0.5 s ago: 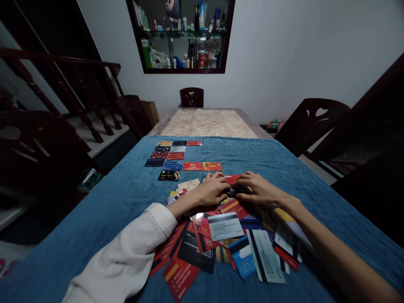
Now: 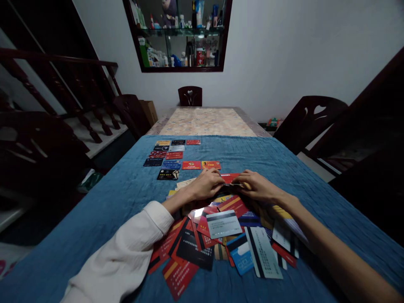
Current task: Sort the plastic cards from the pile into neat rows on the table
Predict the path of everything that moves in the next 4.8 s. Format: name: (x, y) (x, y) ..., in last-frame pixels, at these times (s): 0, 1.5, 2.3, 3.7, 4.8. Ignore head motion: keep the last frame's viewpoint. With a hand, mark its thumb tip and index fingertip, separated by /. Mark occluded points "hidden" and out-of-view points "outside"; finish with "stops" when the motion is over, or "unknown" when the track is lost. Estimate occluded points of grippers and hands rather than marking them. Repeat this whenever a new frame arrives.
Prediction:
black plastic card: (230, 185) (221, 176) (206, 182) (201, 172) (178, 144)
left hand: (222, 186)/(224, 188) (218, 177)/(221, 177) (197, 184)/(204, 178) (195, 182)/(202, 167) (172, 151)/(177, 142)
right hand: (237, 189)/(231, 188) (226, 175)/(224, 177) (221, 180)/(214, 178) (214, 178)/(207, 165) (189, 150)/(184, 140)

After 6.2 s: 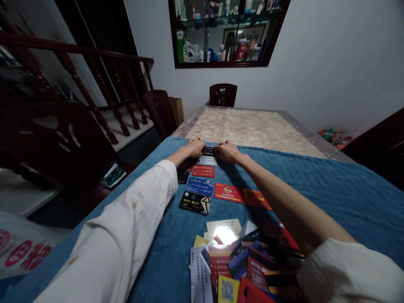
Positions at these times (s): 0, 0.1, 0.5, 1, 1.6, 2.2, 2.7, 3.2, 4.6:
red plastic card: outside outside outside outside outside outside outside outside (296, 252)
left hand: (199, 153)/(204, 152) (199, 153)/(203, 153) (200, 154)/(204, 152) (198, 152)/(203, 152) (217, 163)/(218, 167) (263, 216)/(270, 218) outside/(307, 286) (298, 277)/(287, 263) (264, 246)/(286, 246)
right hand: (217, 155)/(212, 150) (217, 155)/(212, 151) (218, 154)/(212, 152) (220, 152)/(213, 150) (235, 158)/(233, 160) (291, 206)/(284, 207) outside/(328, 280) outside/(312, 291) (321, 261)/(296, 236)

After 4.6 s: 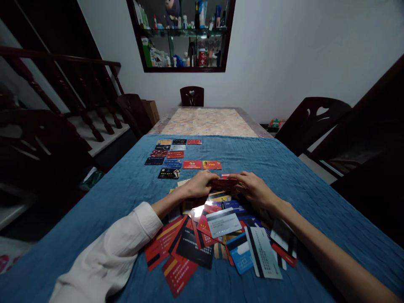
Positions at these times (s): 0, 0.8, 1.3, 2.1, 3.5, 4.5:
red plastic card: (223, 183) (225, 182) (220, 178) (207, 183) (206, 182) (186, 163)
left hand: (209, 186)/(221, 184) (211, 187)/(220, 188) (220, 182)/(220, 180) (198, 185)/(202, 184) (197, 189)/(204, 174) (177, 169)/(182, 156)
right hand: (236, 185)/(226, 177) (235, 181)/(232, 181) (226, 178)/(223, 178) (217, 183)/(210, 182) (215, 186)/(207, 172) (194, 168)/(192, 157)

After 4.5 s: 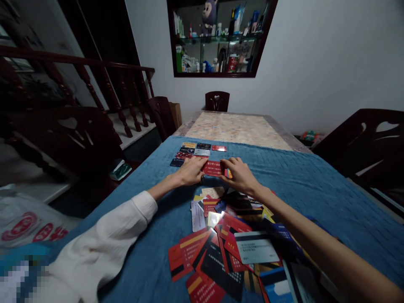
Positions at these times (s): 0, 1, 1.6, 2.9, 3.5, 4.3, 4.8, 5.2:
red plastic card: (213, 168) (201, 156) (201, 158) stops
white card with black stripe: (256, 247) (256, 247) (256, 247) (256, 247) (256, 247) (255, 247) (247, 229) (246, 224)
left hand: (203, 173)/(209, 161) (192, 160)/(197, 158) (192, 162)/(196, 160) (192, 161)/(195, 163) (203, 167)/(206, 168) (237, 216)/(236, 216) (240, 236)/(237, 227) (238, 233)/(235, 222)
right hand: (220, 175)/(219, 163) (207, 161)/(207, 157) (206, 163)/(207, 159) (214, 163)/(210, 160) (237, 172)/(231, 171) (263, 261)/(251, 235) (250, 233)/(242, 219) (250, 233)/(241, 216)

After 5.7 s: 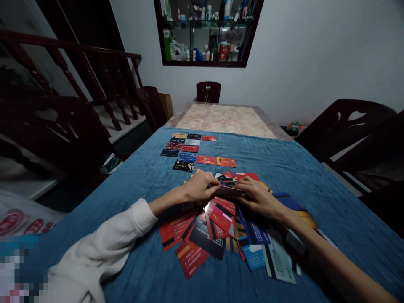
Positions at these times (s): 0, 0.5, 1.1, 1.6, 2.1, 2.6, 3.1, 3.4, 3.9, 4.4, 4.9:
white card with black stripe: (229, 192) (228, 187) (230, 182) (226, 185) (220, 186) (219, 182) (220, 183) (220, 182) (218, 177) (207, 163) (195, 143)
left hand: (217, 188)/(218, 193) (214, 185)/(218, 189) (215, 182)/(222, 179) (215, 183)/(219, 181) (207, 184)/(211, 185) (208, 183)/(218, 176) (208, 181)/(216, 176) (208, 180)/(216, 175) (207, 183)/(215, 170) (199, 170)/(205, 161) (187, 149)/(191, 144)
right hand: (235, 195)/(228, 194) (236, 189)/(235, 191) (237, 177)/(231, 176) (225, 178)/(219, 172) (230, 186)/(221, 179) (230, 185)/(220, 176) (227, 189)/(220, 174) (229, 188)/(221, 172) (227, 185)/(225, 171) (217, 170)/(214, 158) (206, 149)/(202, 145)

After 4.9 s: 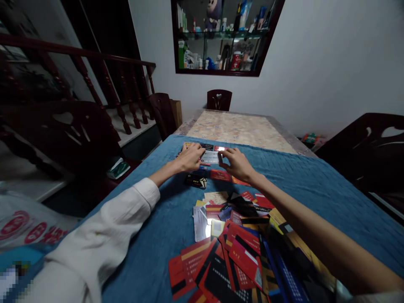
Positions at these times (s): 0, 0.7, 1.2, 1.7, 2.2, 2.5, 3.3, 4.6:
white card with black stripe: (210, 157) (205, 151) stops
left hand: (201, 162)/(205, 156) (198, 155)/(200, 150) (197, 156)/(200, 152) (197, 156)/(200, 155) (196, 157)/(200, 155) (196, 157)/(199, 156) (216, 172)/(217, 175) (252, 247)/(265, 244)
right hand: (221, 163)/(217, 158) (213, 154)/(211, 154) (213, 156)/(210, 156) (211, 156)/(209, 155) (213, 157)/(209, 154) (216, 158)/(213, 156) (234, 170)/(231, 171) (264, 215)/(257, 211)

